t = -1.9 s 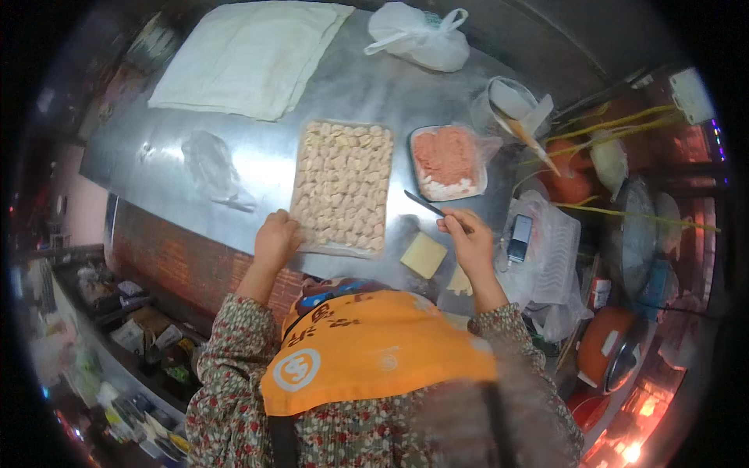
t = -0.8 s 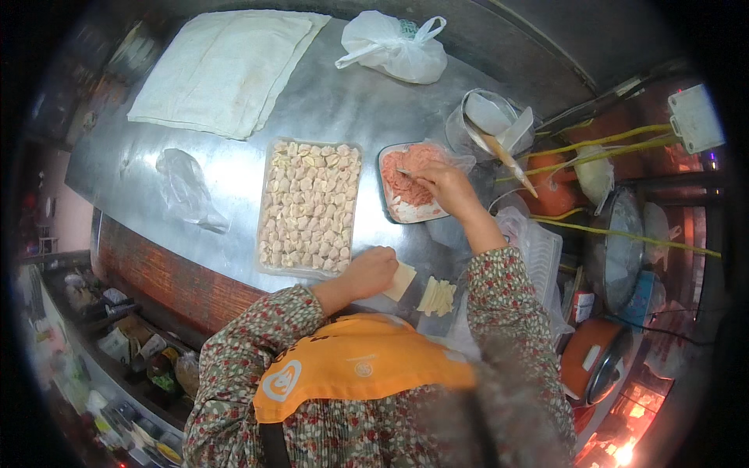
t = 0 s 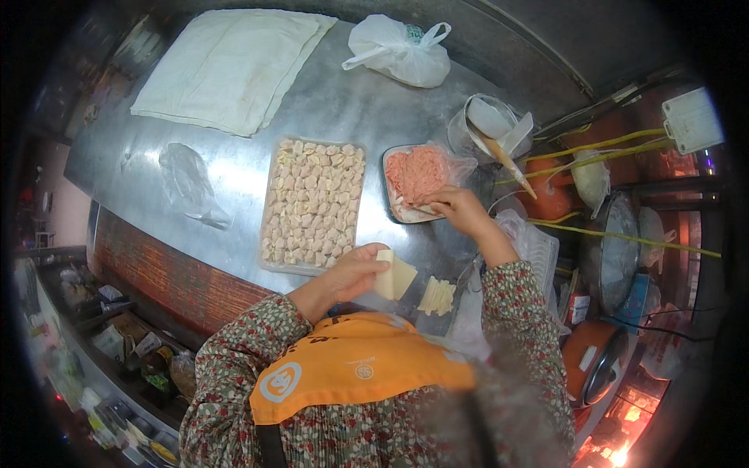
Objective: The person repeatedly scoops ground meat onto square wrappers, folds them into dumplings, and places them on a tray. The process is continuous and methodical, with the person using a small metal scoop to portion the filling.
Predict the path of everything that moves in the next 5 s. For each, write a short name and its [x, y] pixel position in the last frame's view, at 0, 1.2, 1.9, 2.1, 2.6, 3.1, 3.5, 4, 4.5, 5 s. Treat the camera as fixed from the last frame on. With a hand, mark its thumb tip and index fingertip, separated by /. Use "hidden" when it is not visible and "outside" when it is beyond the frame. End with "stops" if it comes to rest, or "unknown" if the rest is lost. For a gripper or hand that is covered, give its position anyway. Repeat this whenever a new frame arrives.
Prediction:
flat metal filling scoop: [418, 207] [431, 187] [430, 197] [435, 184] [419, 206] [389, 231] [343, 263] [327, 272] [332, 269] [371, 244]
square dumpling wrapper: [385, 273] [402, 280] [348, 267] [345, 261] [344, 248] [351, 227] [325, 223] [295, 235] [249, 235] [278, 254]
left hand: [389, 265]/[395, 252] [398, 269]/[396, 265] [331, 266]/[347, 239] [315, 255]/[341, 228] [314, 235]/[346, 217] [323, 207]/[359, 198] [294, 205]/[329, 195] [279, 204]/[297, 202] [243, 215]/[257, 225] [267, 260]/[273, 251]
right hand: [434, 205]/[428, 199] [440, 191]/[438, 181] [441, 201]/[437, 197] [448, 189]/[443, 187] [430, 209]/[429, 204] [421, 252]/[415, 242] [380, 301]/[365, 289] [367, 303]/[355, 296] [351, 276]/[344, 268] [395, 257]/[389, 250]

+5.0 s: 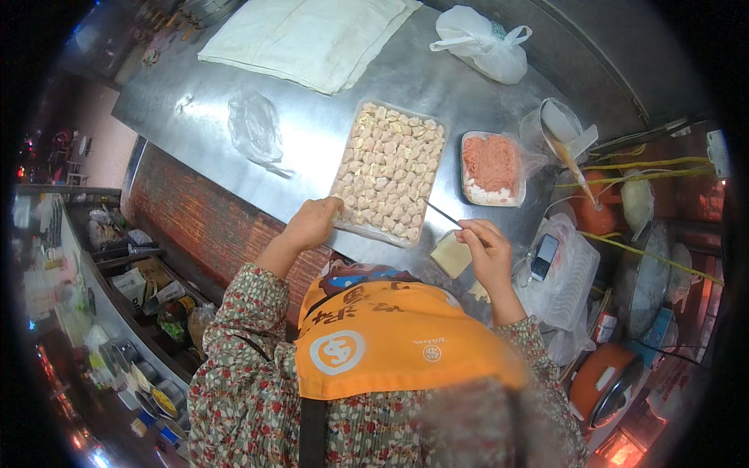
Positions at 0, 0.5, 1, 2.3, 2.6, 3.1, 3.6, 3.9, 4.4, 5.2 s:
flat metal filling scoop: [445, 215] [449, 213] [493, 168] [492, 196] [497, 197] [487, 203] [462, 214] [432, 209] [396, 235] [378, 227]
square dumpling wrapper: [452, 254] [452, 254] [452, 254] [437, 237] [413, 213] [392, 214] [387, 196] [388, 196] [375, 191] [363, 212]
left hand: [328, 218]/[336, 210] [328, 214]/[329, 214] [432, 254]/[439, 247] [432, 235]/[439, 219] [414, 214]/[411, 189] [381, 201]/[392, 189] [363, 183]/[391, 164] [359, 173]/[397, 157] [344, 166]/[384, 157] [351, 171]/[363, 192]
right hand: [466, 232]/[461, 224] [472, 232]/[467, 225] [499, 176]/[499, 167] [512, 204]/[504, 198] [520, 213]/[511, 204] [515, 218]/[506, 209] [504, 224]/[491, 216] [471, 244]/[466, 229] [436, 280]/[424, 266] [407, 253]/[402, 241]

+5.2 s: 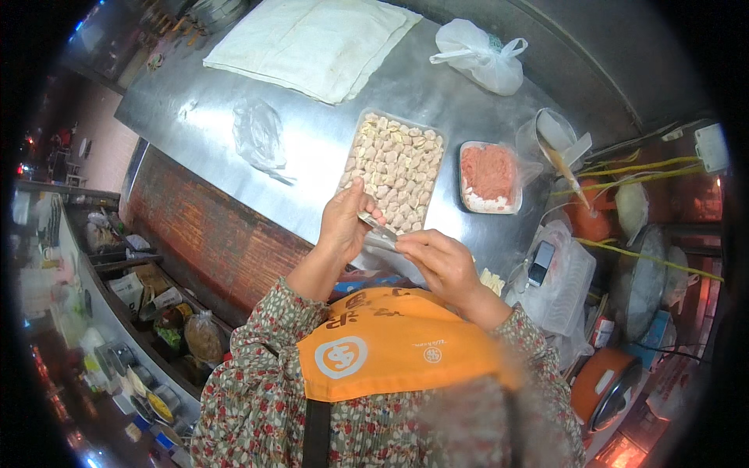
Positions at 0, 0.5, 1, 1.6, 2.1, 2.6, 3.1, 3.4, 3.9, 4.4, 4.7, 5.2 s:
flat metal filling scoop: [382, 230] [445, 229] [452, 227] [486, 169] [476, 177] [483, 190] [482, 189] [482, 196] [496, 205] stops
square dumpling wrapper: [455, 260] [455, 260] [455, 260] [455, 260] [455, 260] [463, 266] [471, 261] [459, 264] [467, 263] [470, 252] [459, 255] [418, 247]
left hand: [355, 177]/[366, 199] [370, 216]/[367, 213] [346, 220]/[354, 213] [443, 257]/[443, 252] [452, 254]/[448, 253] [455, 260]/[454, 257] [465, 261]/[461, 258] [452, 258]/[450, 258] [457, 261]/[456, 258] [463, 257]/[456, 255] [448, 243]/[445, 239] [394, 254]/[409, 226]
right hand: [410, 256]/[406, 244] [470, 244]/[463, 238] [476, 242]/[470, 237] [494, 176]/[492, 169] [484, 183]/[484, 178] [504, 193]/[497, 193] [496, 194]/[491, 191] [500, 196]/[495, 195] [512, 214]/[506, 207] [516, 214]/[510, 208] [519, 216]/[512, 209] [523, 220]/[512, 210]

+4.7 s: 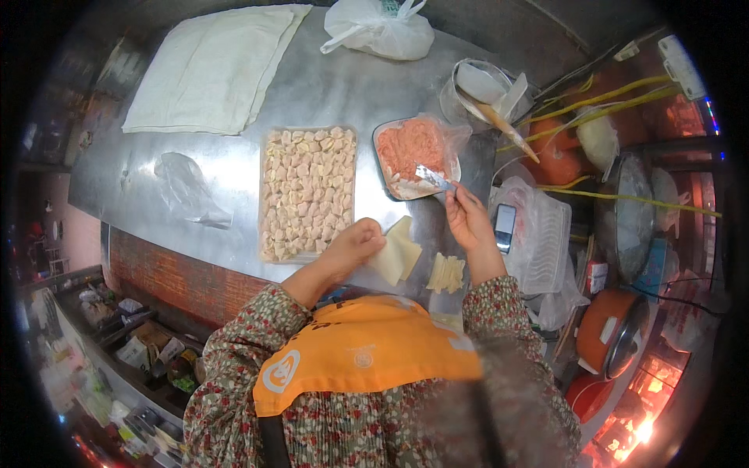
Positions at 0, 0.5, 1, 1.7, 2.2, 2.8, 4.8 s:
flat metal filling scoop: [437, 180] [425, 194] [377, 247] [304, 279] [299, 261] [357, 235] [416, 184]
square dumpling wrapper: [387, 260] [322, 278] [316, 253] [288, 228] [283, 231] hidden hidden
square dumpling wrapper: hidden [381, 255] [381, 255] [381, 255] [381, 255] [381, 255] [352, 236]
left hand: [383, 243]/[379, 239] [307, 286]/[319, 251] [289, 233]/[319, 210] [255, 214]/[285, 193] [268, 209]/[280, 213] [316, 247]/[313, 236] [333, 224]/[356, 207]
right hand: [460, 189]/[451, 182] [456, 201]/[442, 191] [423, 254]/[411, 247] [355, 319]/[332, 307] [338, 290]/[323, 282] [393, 251]/[384, 246] [429, 184]/[425, 178]

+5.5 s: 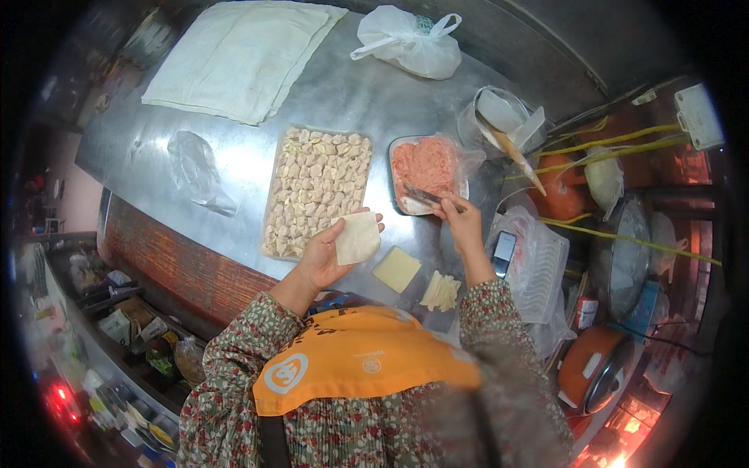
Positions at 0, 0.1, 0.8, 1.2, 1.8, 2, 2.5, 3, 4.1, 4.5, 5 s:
flat metal filling scoop: [426, 197] [423, 186] [393, 223] [351, 253] [338, 240] [341, 256] [392, 243] [445, 188] [416, 189] [428, 191] [440, 173]
square dumpling wrapper: [357, 238] [358, 237] [358, 224] [334, 220] [310, 238] [303, 243] hidden hidden hidden hidden hidden
square dumpling wrapper: [397, 269] [397, 269] [397, 269] [397, 269] [397, 269] [397, 269] [397, 269] [397, 269] [406, 272] [403, 268] [381, 249]
left hand: [342, 216]/[370, 212] [341, 217]/[369, 212] [344, 198]/[376, 199] [315, 186]/[352, 181] [326, 197]/[333, 206] [319, 199]/[325, 216] [330, 249]/[330, 239] [377, 273]/[382, 268] [399, 268]/[399, 263] [408, 253]/[407, 254] [380, 250]/[380, 237]
right hand: [442, 201]/[438, 195] [436, 197]/[434, 190] [419, 242]/[413, 232] [384, 290]/[372, 279] [363, 271]/[358, 262] [363, 271]/[357, 262] [416, 260]/[409, 254] [461, 205]/[457, 198] [430, 196]/[427, 193] [448, 196]/[444, 194] [451, 188]/[448, 178]

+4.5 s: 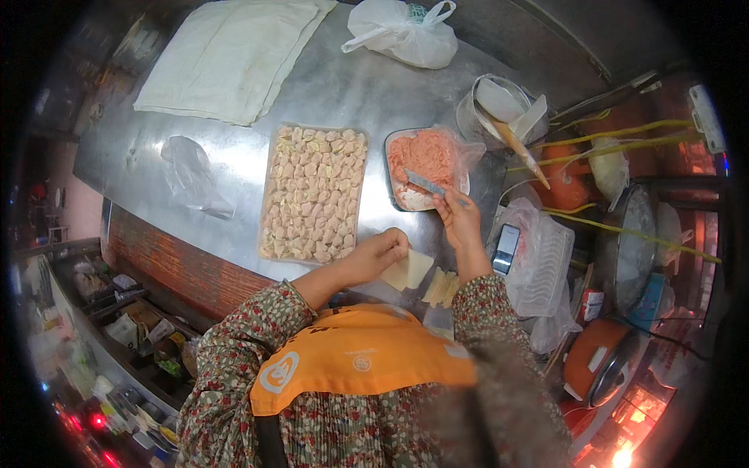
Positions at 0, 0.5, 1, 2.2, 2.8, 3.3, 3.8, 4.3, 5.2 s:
flat metal filling scoop: [427, 185] [439, 167] [421, 193] [387, 223] [364, 271] [337, 254] [398, 238] [415, 225] [411, 162]
square dumpling wrapper: [400, 270] [379, 250] [361, 255] [348, 229] [305, 229] [309, 249] hidden hidden hidden
left hand: [407, 251]/[406, 252] [379, 248]/[379, 234] [353, 261]/[362, 235] [333, 192]/[373, 183] [288, 180]/[332, 174] [311, 201]/[321, 223] [353, 262]/[351, 253] [336, 270]/[341, 259] [403, 262]/[401, 257]
right hand: [448, 190]/[444, 187] [450, 182]/[448, 172] [432, 199]/[431, 191] [424, 268]/[412, 254] [402, 302]/[391, 294] [374, 276]/[367, 268] [426, 255]/[418, 248] [442, 243]/[436, 236] [425, 172]/[422, 166]

